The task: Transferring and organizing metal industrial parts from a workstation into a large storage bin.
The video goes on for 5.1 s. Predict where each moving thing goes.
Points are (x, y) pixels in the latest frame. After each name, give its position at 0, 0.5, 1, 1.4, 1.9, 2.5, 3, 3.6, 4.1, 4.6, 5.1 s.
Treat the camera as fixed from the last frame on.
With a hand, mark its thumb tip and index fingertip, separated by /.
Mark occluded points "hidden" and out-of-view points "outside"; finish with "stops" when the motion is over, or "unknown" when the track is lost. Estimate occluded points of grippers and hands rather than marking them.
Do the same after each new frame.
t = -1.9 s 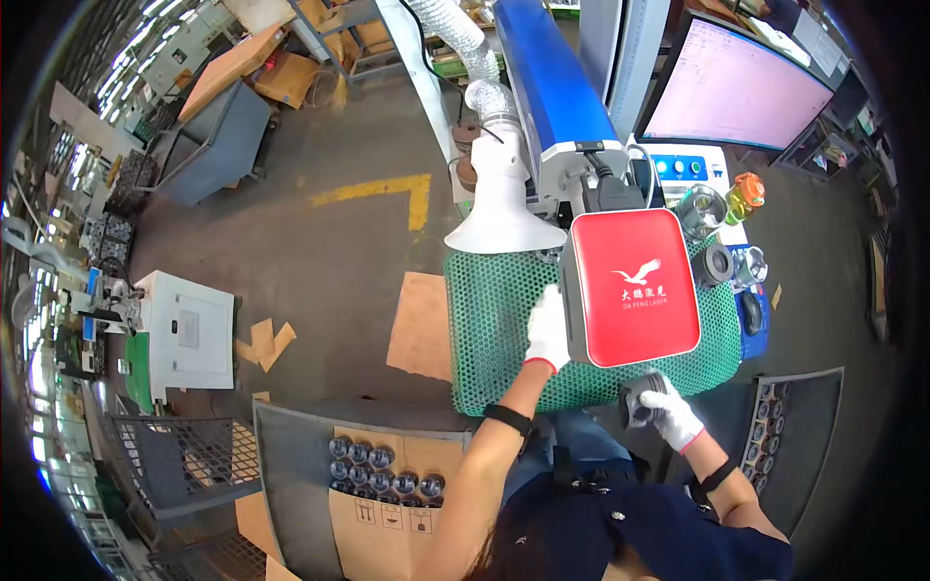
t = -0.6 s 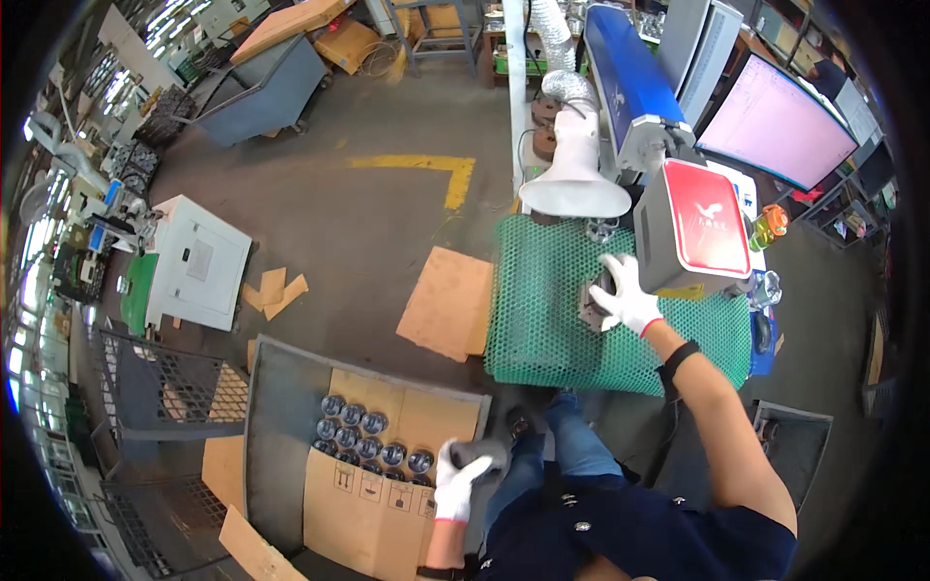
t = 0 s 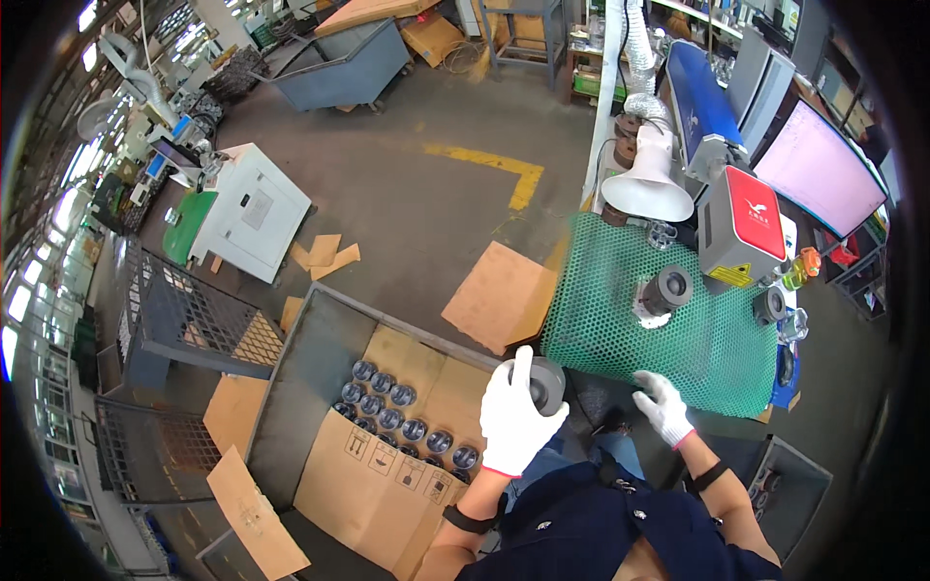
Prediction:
dark gray metal piston: (539, 386) (566, 425) (615, 259) stops
dark gray metal piston: (667, 290) (667, 290) (667, 290) (667, 290) (667, 290) (667, 290) (667, 290) (591, 369) (523, 424) (557, 409) (554, 388)
dark gray metal piston: hidden hidden hidden (737, 267) (723, 264) (635, 369) (635, 390) (710, 365) (658, 297) stops
left hand: (564, 408)/(524, 349) (562, 414)/(561, 402) (516, 415)/(513, 407) (557, 390)/(555, 383) (631, 363)/(629, 352) (620, 400)/(622, 374) (618, 368)/(624, 379) (670, 308)/(658, 272) (530, 426)/(504, 404) (562, 420)/(539, 392) (570, 410)/(535, 363)
right hand: (638, 399)/(639, 377) (582, 424)/(569, 415) (600, 282)/(603, 278) (619, 367)/(617, 349) (706, 283)/(720, 254) (656, 342)/(621, 352) (647, 419)/(640, 354) (707, 357)/(713, 337) (656, 319)/(668, 274) (651, 305)/(658, 266) (655, 311)/(672, 275)

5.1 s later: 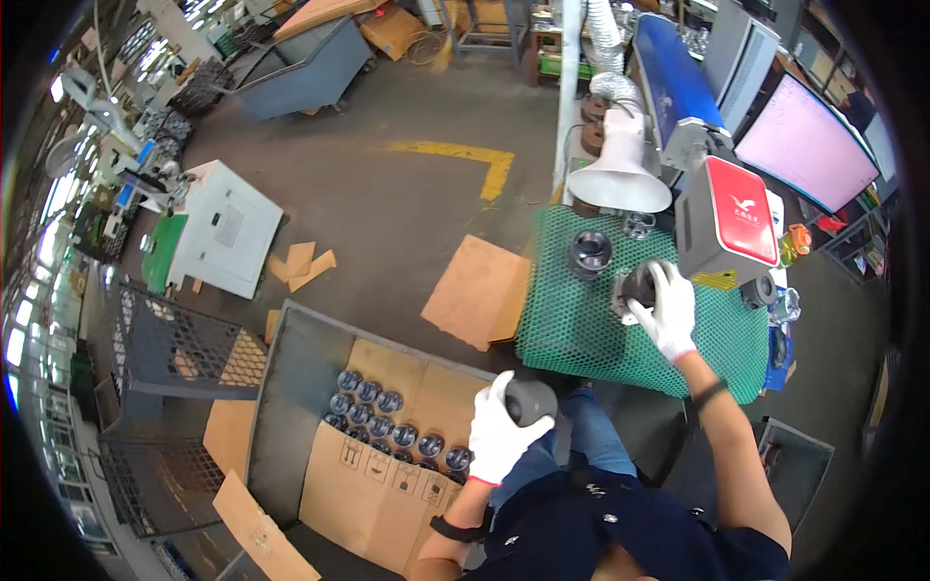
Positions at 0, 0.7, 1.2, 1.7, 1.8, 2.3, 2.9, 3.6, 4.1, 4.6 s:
dark gray metal piston: (529, 402) (563, 427) (580, 308) (579, 293) stops
dark gray metal piston: (639, 286) (647, 286) (647, 286) (647, 286) (647, 286) (647, 286) (647, 286) (592, 357) (550, 401) (552, 416)
dark gray metal piston: (759, 290) (759, 290) (759, 290) (759, 290) (759, 290) (749, 306) (595, 367) (701, 373) (636, 294) (636, 290)
left hand: (549, 421)/(508, 374) (560, 412)/(555, 401) (510, 419)/(506, 406) (546, 405)/(544, 396) (554, 399)/(551, 391) (583, 388)/(577, 374) (603, 384)/(589, 369) (652, 291)/(639, 268) (559, 413)/(529, 380) (558, 422)/(536, 391)
right hand: (636, 309)/(653, 269) (586, 427)/(569, 413) (569, 340)/(575, 331) (624, 391)/(622, 366) (681, 365)/(684, 349) (733, 315)/(756, 292) (657, 342)/(611, 327) (730, 354)/(702, 352) (638, 319)/(645, 277) (637, 306)/(644, 260)

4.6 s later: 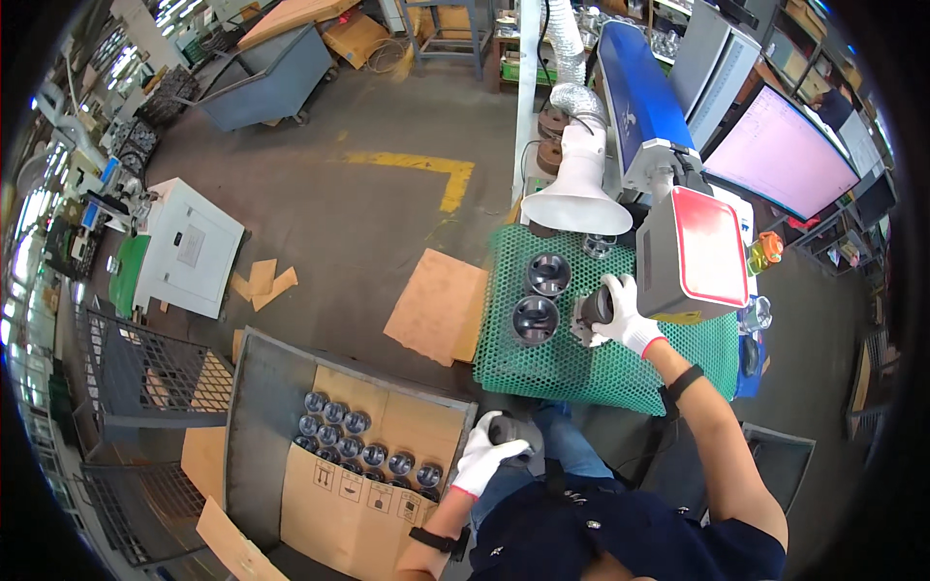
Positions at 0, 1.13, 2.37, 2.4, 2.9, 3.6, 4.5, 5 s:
dark gray metal piston: (548, 276) (548, 276) (548, 276) (548, 276) (548, 276) (486, 390) (400, 505) (439, 447)
dark gray metal piston: (535, 320) (535, 320) (535, 320) (535, 320) (540, 331) (585, 392) (379, 436) (384, 428)
dark gray metal piston: (514, 440) (501, 437) (531, 374) (529, 373) (532, 387) hidden (408, 449) (408, 439)
left hand: (521, 446)/(497, 415) (523, 450)/(475, 413) (510, 376)/(539, 382) (507, 373)/(537, 383) (506, 344)/(493, 337) (496, 394)/(483, 379) (425, 508)/(420, 493) (457, 449)/(460, 442)
right hand: (598, 325)/(604, 278) (600, 351)/(605, 315) (533, 394)/(534, 369) (531, 387)/(532, 357) (542, 373)/(545, 354) (586, 416)/(571, 399) (400, 440)/(393, 436) (402, 433)/(392, 432)

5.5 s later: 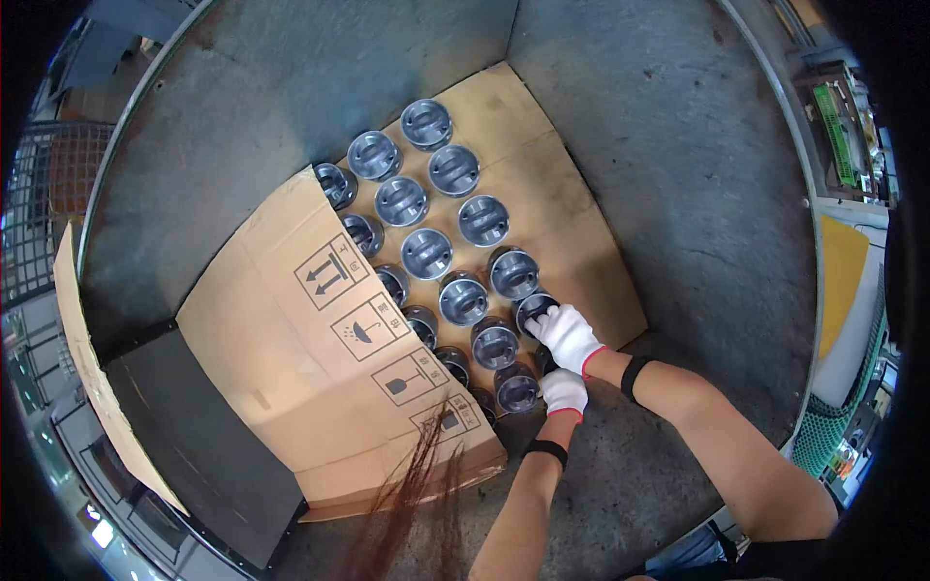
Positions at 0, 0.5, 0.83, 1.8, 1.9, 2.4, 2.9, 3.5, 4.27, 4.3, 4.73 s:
dark gray metal piston: (538, 315) (546, 340) (546, 340) hidden hidden hidden hidden hidden hidden hidden hidden
dark gray metal piston: hidden hidden hidden (533, 576) (533, 576) (533, 576) (533, 576) (525, 570) outside outside outside
left hand: (578, 378)/(569, 381) (606, 501)/(599, 470) (575, 567)/(581, 535) (590, 519)/(598, 487) (608, 558)/(625, 530) outside outside outside outside outside outside
right hand: (543, 335)/(537, 327) (568, 372)/(566, 349) (643, 558)/(651, 529) outside outside outside outside/(508, 574) (525, 556)/(527, 559) outside outside (556, 578)/(551, 575)

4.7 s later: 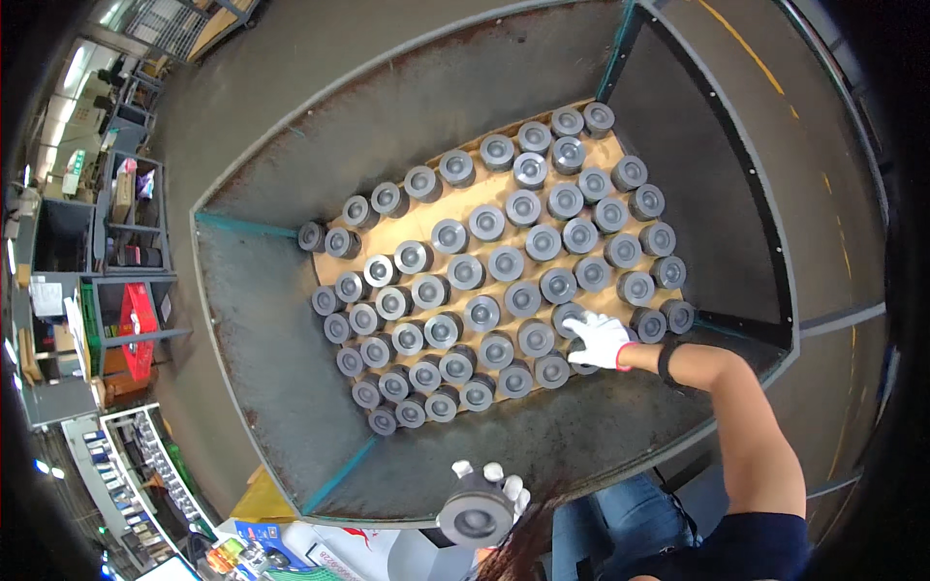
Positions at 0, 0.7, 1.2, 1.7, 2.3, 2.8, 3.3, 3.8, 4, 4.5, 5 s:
dark gray metal piston: (477, 514) (511, 487) outside outside outside outside outside outside stops
dark gray metal piston: (571, 321) (610, 324) (500, 471) outside outside outside stops
left hand: (437, 518)/(455, 471) (491, 467)/(502, 446) outside outside outside outside outside outside outside outside (704, 503)/(688, 485)
right hand: (571, 362)/(567, 323) (616, 347)/(602, 302) (537, 470)/(477, 439) outside outside outside outside outside outside (581, 567)/(557, 554) (744, 424)/(738, 392)

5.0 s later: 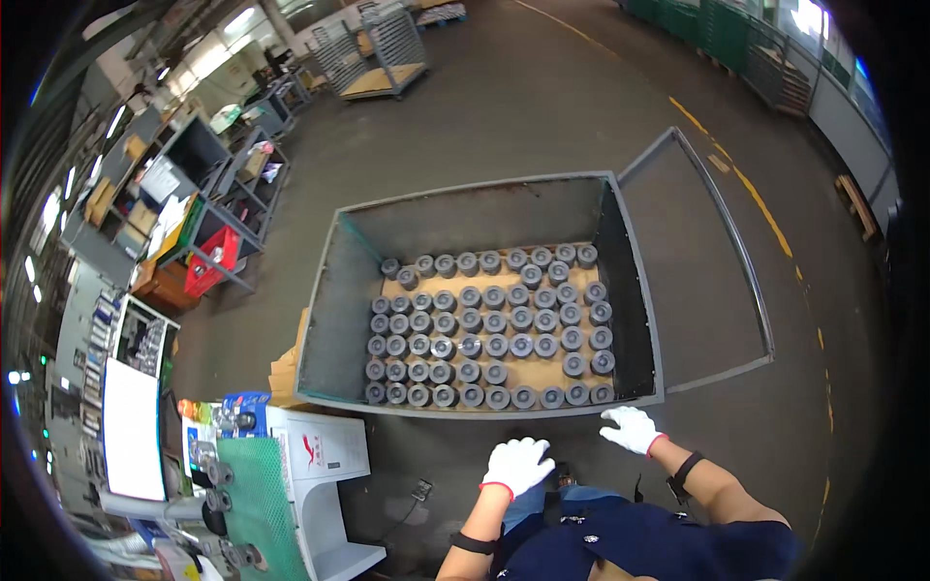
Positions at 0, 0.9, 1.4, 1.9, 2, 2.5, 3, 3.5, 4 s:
dark gray metal piston: (546, 346) (540, 326) (532, 339) (487, 350) (480, 360) (483, 362) (470, 369) (426, 509) outside
dark gray metal piston: (574, 365) (574, 365) (574, 365) (574, 365) (574, 365) (573, 367) (562, 365) (539, 359) (354, 481)
left hand: (549, 461)/(541, 444) (485, 405)/(478, 398) (490, 405)/(479, 393) (455, 383)/(478, 373) (454, 385)/(475, 371) (448, 378)/(474, 365) (451, 409)/(481, 391) (429, 531)/(448, 495) outside/(376, 569)
right hand: (601, 433)/(604, 416) (538, 361)/(543, 337) (534, 378)/(543, 358) (494, 379)/(484, 363) (525, 371)/(526, 358) (567, 382)/(571, 358) (557, 376)/(565, 349) (541, 376)/(537, 336) (372, 489)/(339, 467)

